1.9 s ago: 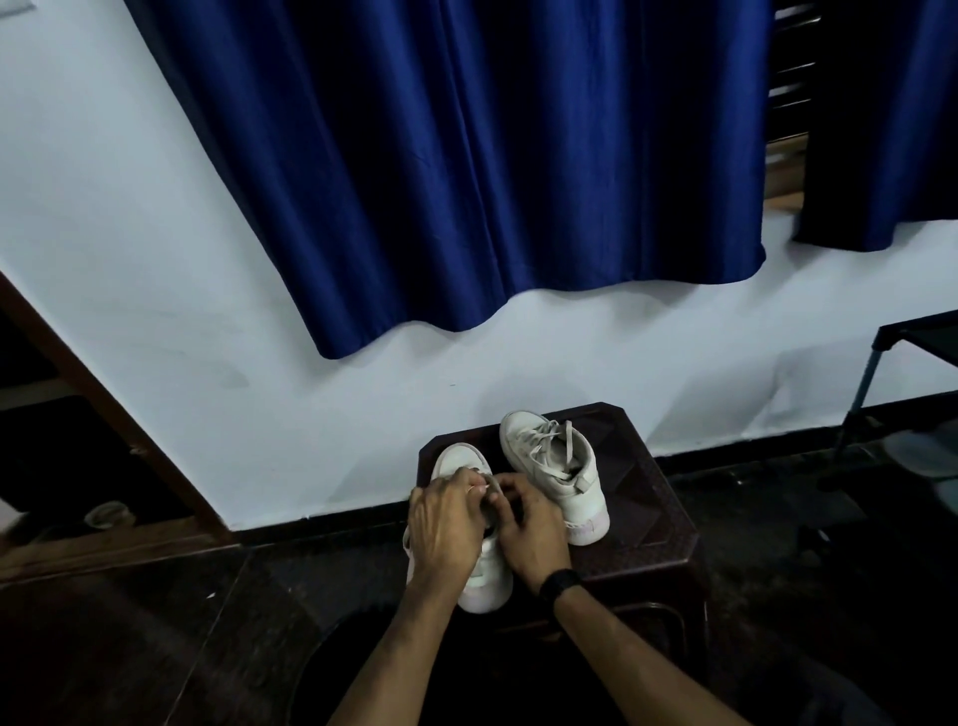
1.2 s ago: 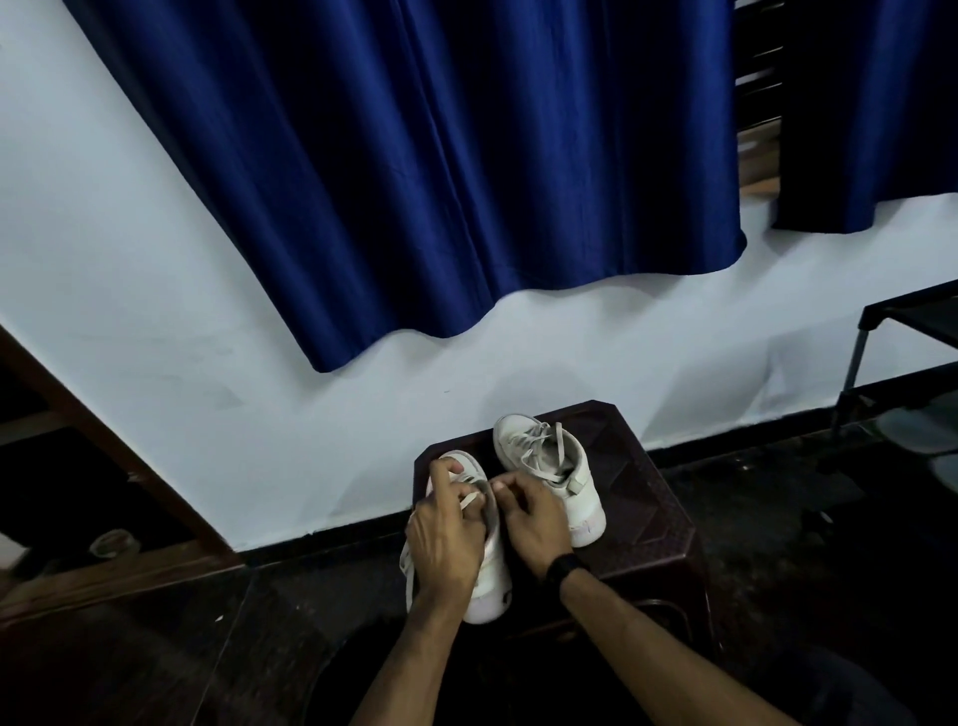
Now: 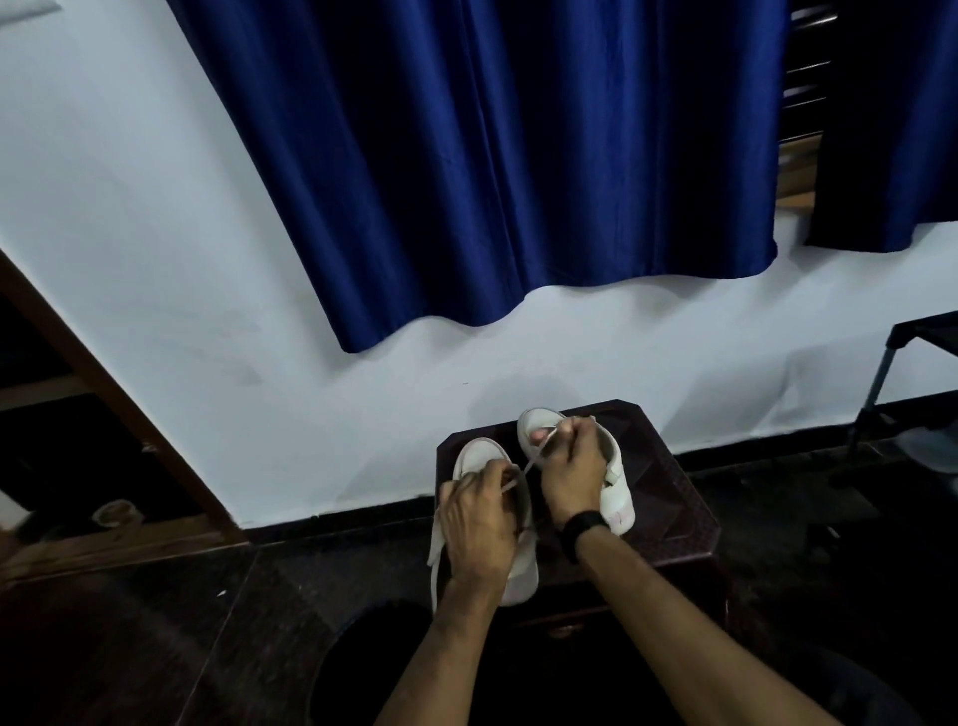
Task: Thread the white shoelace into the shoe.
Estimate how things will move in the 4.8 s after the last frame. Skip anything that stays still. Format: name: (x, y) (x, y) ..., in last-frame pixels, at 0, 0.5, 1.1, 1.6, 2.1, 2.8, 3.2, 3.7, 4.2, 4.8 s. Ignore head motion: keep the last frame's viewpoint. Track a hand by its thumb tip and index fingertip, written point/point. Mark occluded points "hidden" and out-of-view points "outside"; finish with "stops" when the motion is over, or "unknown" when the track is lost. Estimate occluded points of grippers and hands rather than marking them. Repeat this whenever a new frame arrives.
white shoelace: (512, 479) (500, 479) (501, 479) (492, 475) (490, 468) (479, 472) (478, 472) (477, 471) (477, 472) (483, 465)
left hand: (503, 490)/(510, 477) (488, 517)/(457, 472) (479, 501)/(458, 500) (476, 521)/(428, 489) (465, 500)/(447, 474) (465, 502)/(462, 486) (464, 505)/(465, 490) (466, 506)/(463, 494) (464, 498)/(461, 491) (412, 366)/(404, 393)
right hand: (565, 425)/(555, 433) (575, 432)/(569, 443) (542, 497)/(547, 451) (526, 488)/(536, 481) (522, 478)/(547, 437) (498, 461)/(491, 457) (499, 466)/(494, 460) (492, 466)/(486, 451) (493, 479)/(500, 456) (488, 365)/(506, 386)

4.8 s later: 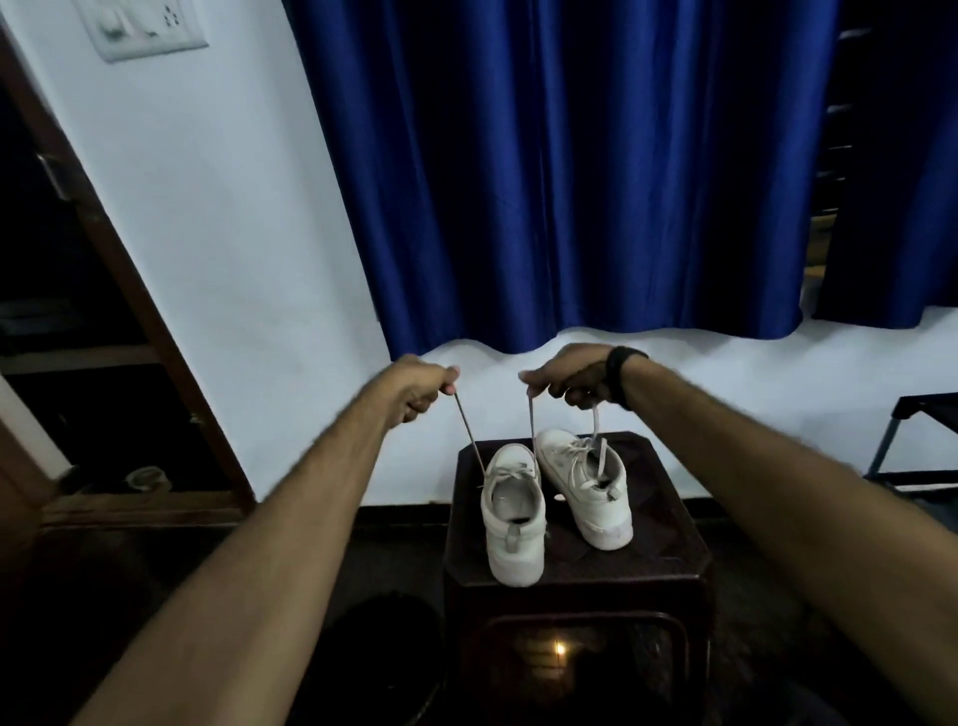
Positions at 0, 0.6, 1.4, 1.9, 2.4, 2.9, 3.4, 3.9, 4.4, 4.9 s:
white shoelace: (506, 463) (509, 419) (493, 430) (488, 414) (478, 424) (481, 440) (503, 409) (502, 391) (502, 380) (509, 381)
left hand: (457, 372)/(448, 393) (488, 296)/(462, 298) (504, 272)/(485, 289) (475, 233)/(463, 252) (452, 232)/(443, 251) (458, 240)/(447, 260) (488, 252)/(473, 261) (505, 254)/(494, 267) (498, 241)/(496, 259) (435, 268)/(434, 275)
right hand: (521, 379)/(534, 398) (522, 268)/(538, 263) (519, 245)/(510, 239) (474, 500)/(500, 444) (515, 479)/(528, 468) (546, 469)/(545, 470) (535, 299)/(526, 296) (500, 246)/(498, 240) (493, 236)/(507, 214) (505, 358)/(489, 374)

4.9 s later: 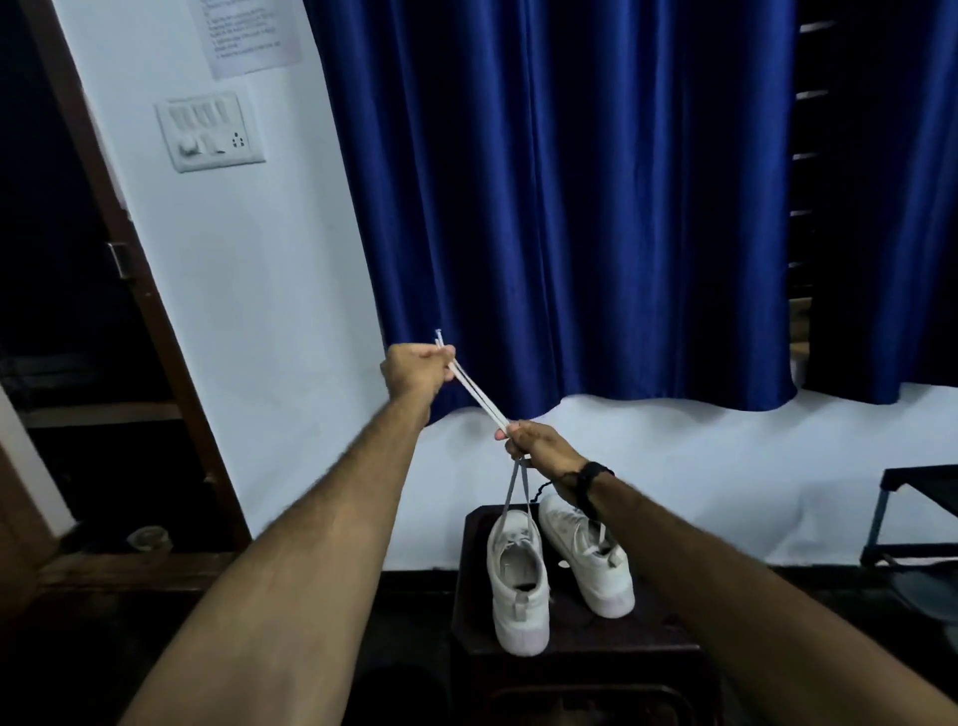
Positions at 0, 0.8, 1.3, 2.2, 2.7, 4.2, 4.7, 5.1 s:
white shoelace: (515, 449) (517, 488) (516, 511) (502, 526) (511, 531) (510, 538) (523, 537) (519, 541)
left hand: (451, 349)/(451, 356) (504, 425)/(537, 446) (519, 489)/(518, 485) (504, 513)/(503, 506) (507, 526)/(503, 509) (486, 581)/(508, 547) (536, 611)/(525, 571) (547, 620)/(532, 579)
right hand: (511, 428)/(497, 442) (516, 435)/(501, 434) (540, 498)/(526, 486) (509, 514)/(512, 532) (510, 506)/(510, 515) (507, 547)/(512, 540) (560, 558)/(542, 550) (608, 589)/(588, 553)

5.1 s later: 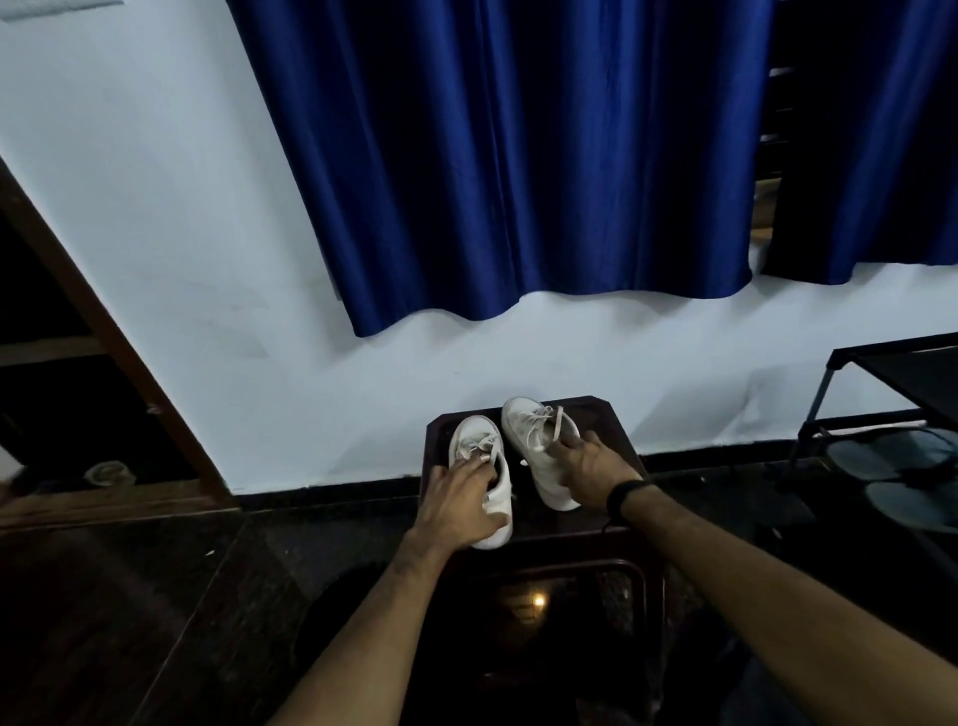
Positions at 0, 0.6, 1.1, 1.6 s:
white sneaker: (481, 481) (477, 479) (535, 408) (933, 374)
white sneaker: (545, 451) (531, 464) (585, 400) outside
white shoelace: (477, 445) (474, 447) (535, 381) (951, 340)
left hand: (508, 516)/(493, 480) (492, 511)/(491, 489) (545, 439)/(555, 424) (922, 423)/(946, 412)
right hand: (568, 482)/(548, 450) (531, 494)/(519, 447) (581, 436)/(572, 382) outside

